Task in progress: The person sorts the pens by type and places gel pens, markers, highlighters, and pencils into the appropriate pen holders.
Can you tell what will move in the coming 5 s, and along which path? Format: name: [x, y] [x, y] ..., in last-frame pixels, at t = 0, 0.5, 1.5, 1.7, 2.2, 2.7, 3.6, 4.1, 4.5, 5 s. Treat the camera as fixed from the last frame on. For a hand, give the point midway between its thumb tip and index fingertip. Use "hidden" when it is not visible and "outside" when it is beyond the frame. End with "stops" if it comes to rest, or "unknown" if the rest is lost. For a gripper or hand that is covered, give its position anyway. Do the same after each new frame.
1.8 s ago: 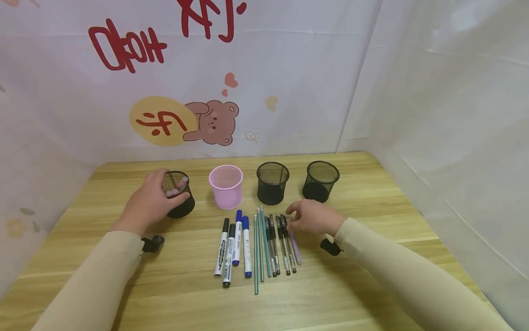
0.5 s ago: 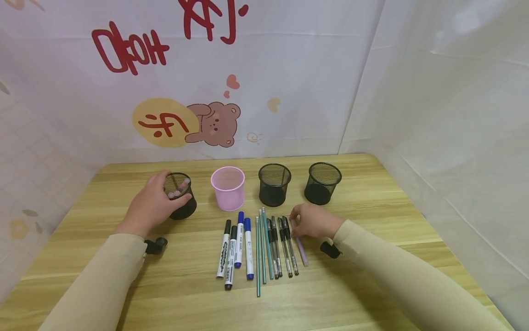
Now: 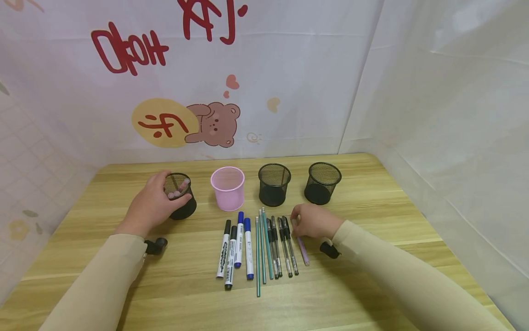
light purple highlighter pen: [301, 245] [301, 244] [297, 231] [296, 228] [293, 223] [285, 216] [265, 198] [253, 185] [240, 178] [224, 175]
right hand: [294, 230] [295, 228] [293, 216] [291, 213] [288, 208] [283, 200] [271, 186] [261, 173] [251, 167] [237, 163]

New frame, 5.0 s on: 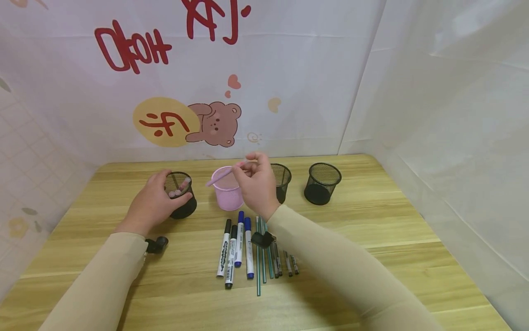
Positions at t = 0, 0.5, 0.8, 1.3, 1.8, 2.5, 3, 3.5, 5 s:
light purple highlighter pen: [226, 174] [209, 172] [204, 173] [198, 177] [193, 181] [190, 183] [187, 185] [180, 189] [180, 189]
right hand: [239, 163] [220, 163] [213, 165] [207, 169] [203, 173] [200, 176] [198, 179] [198, 181] [253, 185]

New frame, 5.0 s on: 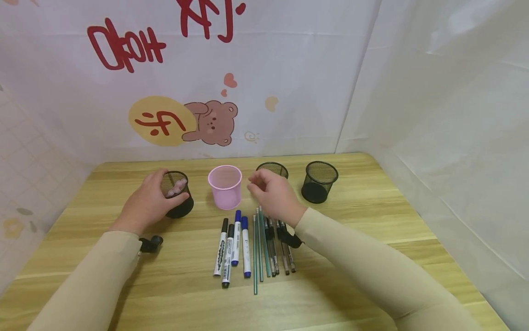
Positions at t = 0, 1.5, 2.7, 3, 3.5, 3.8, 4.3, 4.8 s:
black gel pen with clear barrel: [290, 251] [290, 251] [290, 251] [290, 251] [288, 243] [296, 242] stops
left hand: [178, 183] [213, 173] [231, 179] stops
right hand: [249, 184] [283, 203] [283, 219] [282, 222] stops

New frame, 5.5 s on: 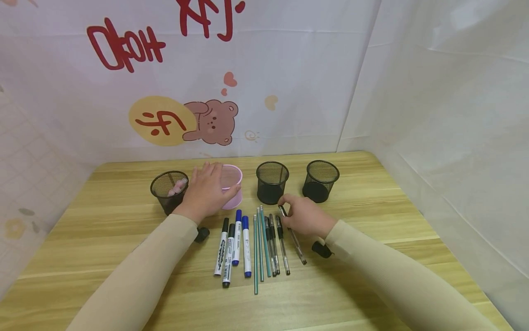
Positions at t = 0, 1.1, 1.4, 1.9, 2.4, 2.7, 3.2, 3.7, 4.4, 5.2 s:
black gel pen with clear barrel: [293, 234] [273, 205] [267, 196] [263, 180] [259, 166] [256, 164] [248, 167] [243, 172] [240, 177] [236, 181]
right hand: [281, 214] [274, 184] [272, 176] [274, 162] [273, 151] [271, 149] [262, 155] [256, 161] [251, 166] [249, 169]

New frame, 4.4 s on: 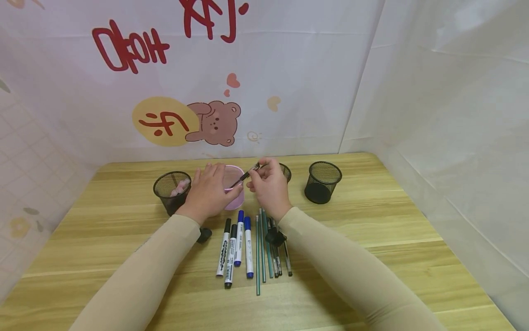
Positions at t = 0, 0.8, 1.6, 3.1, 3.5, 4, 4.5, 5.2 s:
right hand: [254, 167] [252, 170] [249, 172] [279, 227] stops

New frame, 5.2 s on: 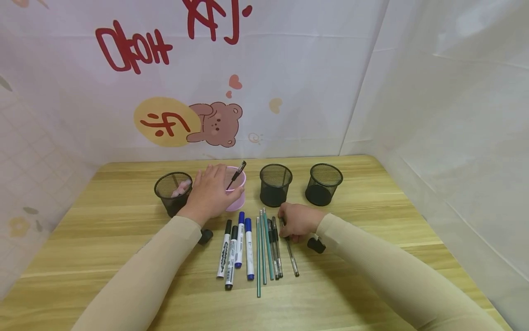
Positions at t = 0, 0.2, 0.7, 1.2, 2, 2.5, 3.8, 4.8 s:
black gel pen with clear barrel: [289, 246] [289, 246] [291, 242] [289, 232] [284, 223] [281, 219] [271, 194] [269, 168]
right hand: [281, 229] [282, 228] [283, 223] [283, 214] [279, 202] [278, 197] [281, 174] [287, 155]

